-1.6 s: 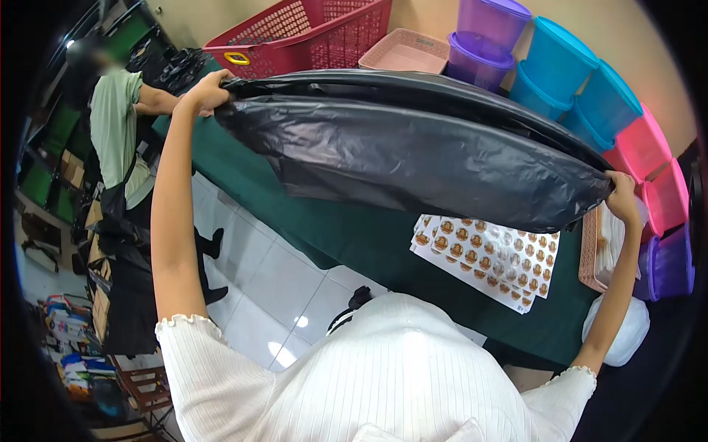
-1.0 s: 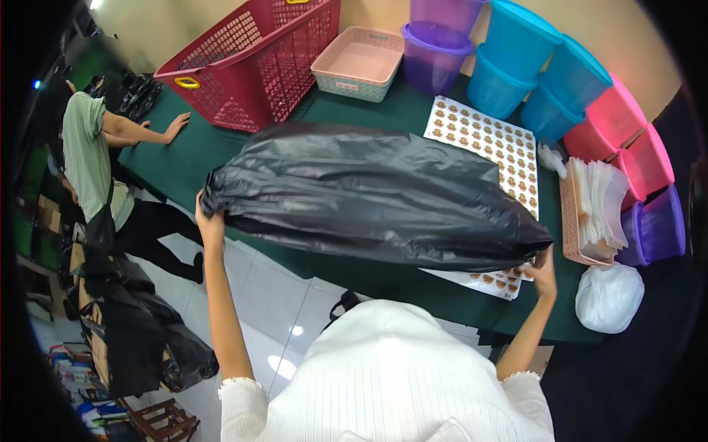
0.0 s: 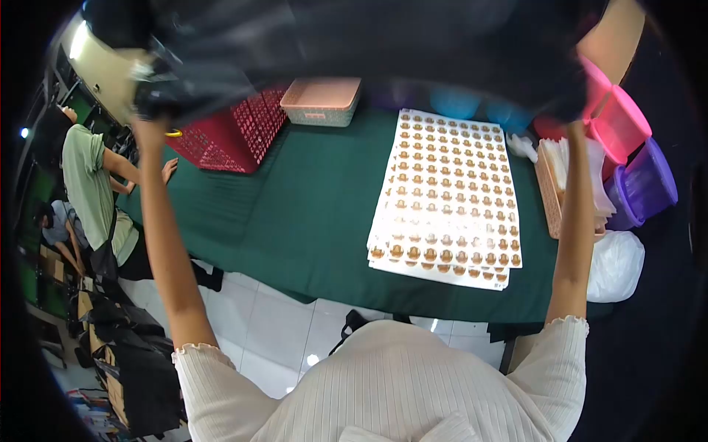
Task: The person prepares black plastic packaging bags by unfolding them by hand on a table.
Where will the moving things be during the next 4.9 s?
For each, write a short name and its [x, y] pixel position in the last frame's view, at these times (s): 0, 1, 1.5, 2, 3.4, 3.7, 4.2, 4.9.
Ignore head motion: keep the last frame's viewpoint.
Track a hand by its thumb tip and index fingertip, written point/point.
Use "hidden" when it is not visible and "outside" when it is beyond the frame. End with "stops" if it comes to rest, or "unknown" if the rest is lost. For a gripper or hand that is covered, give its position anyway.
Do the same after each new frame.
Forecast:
black plastic bag: [360, 46] [415, 207] [414, 187] [423, 200] [402, 193] [396, 209] [389, 211] [393, 240]
left hand: [159, 110]/[152, 92] [354, 302]/[337, 283] [345, 313]/[366, 261] [332, 155]/[337, 147] [319, 262]/[286, 246] [298, 247]/[294, 263] [307, 287]/[290, 265] [316, 311]/[322, 285]
right hand: [564, 85]/[569, 73] [373, 281]/[370, 261] [365, 282]/[391, 248] [386, 270]/[392, 257] [396, 210]/[390, 208] [403, 220]/[395, 217] [499, 179]/[492, 179] [398, 314]/[395, 273]

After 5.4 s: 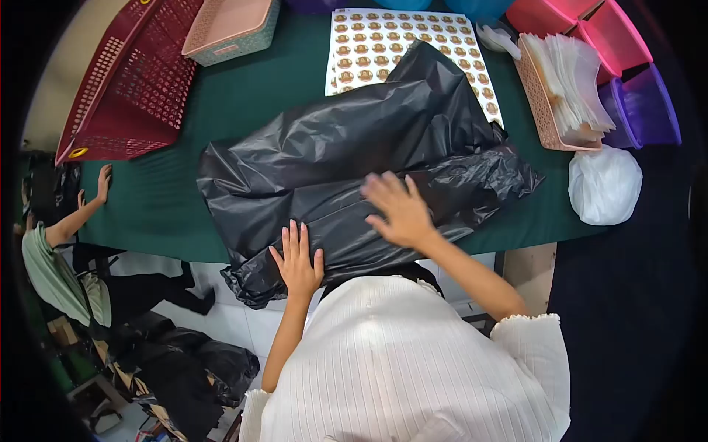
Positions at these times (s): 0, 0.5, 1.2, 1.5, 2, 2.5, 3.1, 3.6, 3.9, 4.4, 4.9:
black plastic bag: [360, 177] [355, 185] [348, 166] [355, 144] [360, 131] [390, 119] [409, 157] [418, 114] [396, 143] [394, 160] [333, 145]
right hand: [372, 220]/[369, 185] [446, 176]/[455, 146] [418, 37]/[422, 37] [485, 6]/[481, 6] [450, 167]/[472, 159] [515, 195]/[518, 177] [558, 220]/[542, 203] [651, 257]/[645, 210] [657, 247]/[657, 205] [290, 198]/[289, 183] [252, 121]/[256, 123]

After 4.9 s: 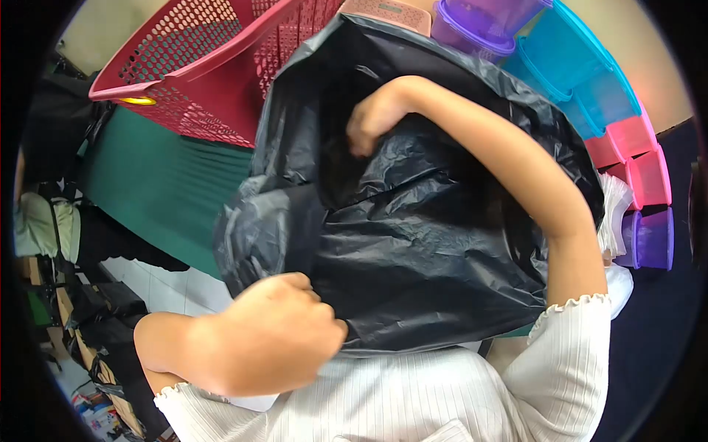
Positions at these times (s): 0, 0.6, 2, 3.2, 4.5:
black plastic bag: [409, 199] [437, 184] [393, 375] [40, 279] [39, 158]
left hand: [303, 351]/[306, 338] [298, 334]/[304, 316] [227, 359]/[191, 332] [86, 326]/[82, 320] [49, 201]/[48, 199]
right hand: [365, 157]/[355, 157] [502, 104]/[500, 83] [609, 213]/[575, 159] [82, 172]/[94, 143] [84, 110]/[86, 107]

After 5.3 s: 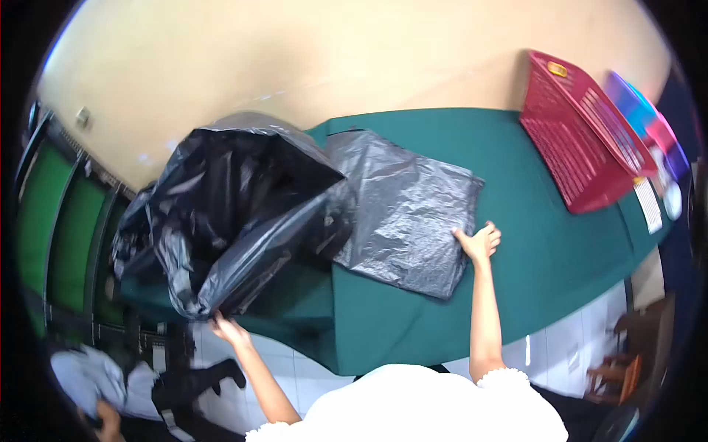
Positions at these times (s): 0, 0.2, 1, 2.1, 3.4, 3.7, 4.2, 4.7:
black plastic bag: [243, 215] [247, 189] stops
black plastic bag: [404, 212] [397, 213] [503, 265] [616, 221] [633, 132] [651, 157] [641, 213] [634, 216]
left hand: [215, 310]/[210, 308] [281, 296]/[272, 305] [479, 260]/[476, 250] [571, 203]/[565, 204] [634, 127]/[632, 125] [658, 187]/[658, 186] [636, 285]/[632, 275] [630, 278]/[621, 288]
right hand: [454, 230]/[488, 225] [445, 248]/[470, 245] [550, 327]/[555, 320] [646, 261]/[648, 261] [655, 146]/[656, 145] [663, 164]/[664, 162] [659, 212]/[654, 209] [655, 235]/[653, 233]

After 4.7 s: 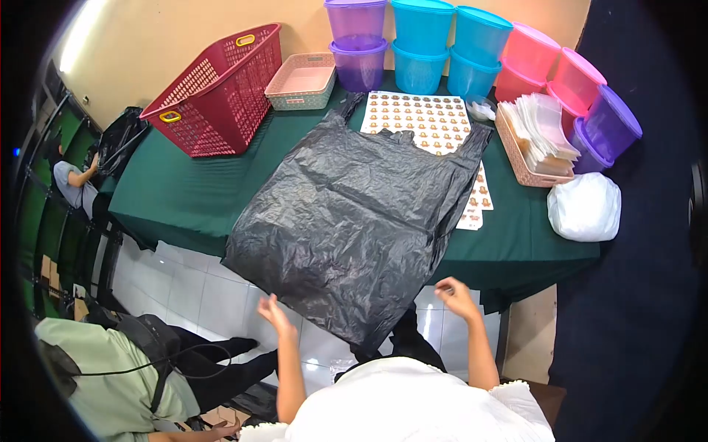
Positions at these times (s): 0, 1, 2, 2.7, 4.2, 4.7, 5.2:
black plastic bag: [348, 227] [361, 193] [400, 177] [428, 198] [419, 213] [419, 208] [420, 196]
left hand: [272, 295]/[263, 298] [351, 125]/[364, 121] [367, 111]/[363, 105] [389, 154]/[394, 138] [389, 212]/[367, 191] [396, 196]/[372, 185] [421, 188]/[409, 168]
right hand: [433, 295]/[435, 291] [441, 152]/[442, 143] [472, 137]/[477, 129] [483, 171]/[479, 158] [472, 199]/[467, 190] [464, 202]/[465, 195] [460, 198]/[457, 189]

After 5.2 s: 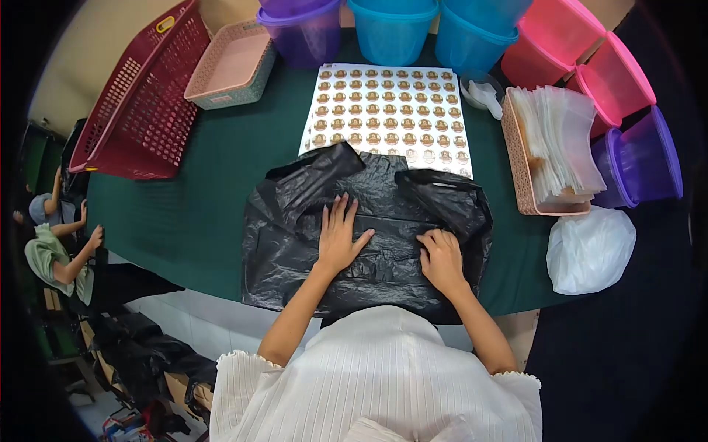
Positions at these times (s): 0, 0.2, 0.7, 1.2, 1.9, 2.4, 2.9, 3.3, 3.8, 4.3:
black plastic bag: [371, 238] [366, 236] [365, 233] [368, 238] [364, 237] [364, 238] [370, 244] [375, 246] [369, 264] [371, 269]
left hand: [370, 231]/[355, 201] [357, 222]/[342, 195] [326, 215]/[337, 180] [335, 232]/[332, 199] [289, 109]/[263, 71] [231, 111]/[232, 105] [215, 217]/[206, 199] [375, 190]/[383, 146] [367, 292]/[368, 288] [368, 281]/[361, 278]
right hand: [423, 251]/[421, 239] [411, 225]/[412, 205] [431, 216]/[431, 175] [414, 236]/[421, 202] [453, 145]/[484, 112] [518, 155]/[519, 154] [526, 250]/[525, 246] [525, 264]/[527, 253] [529, 293]/[548, 265] [421, 236]/[436, 199]

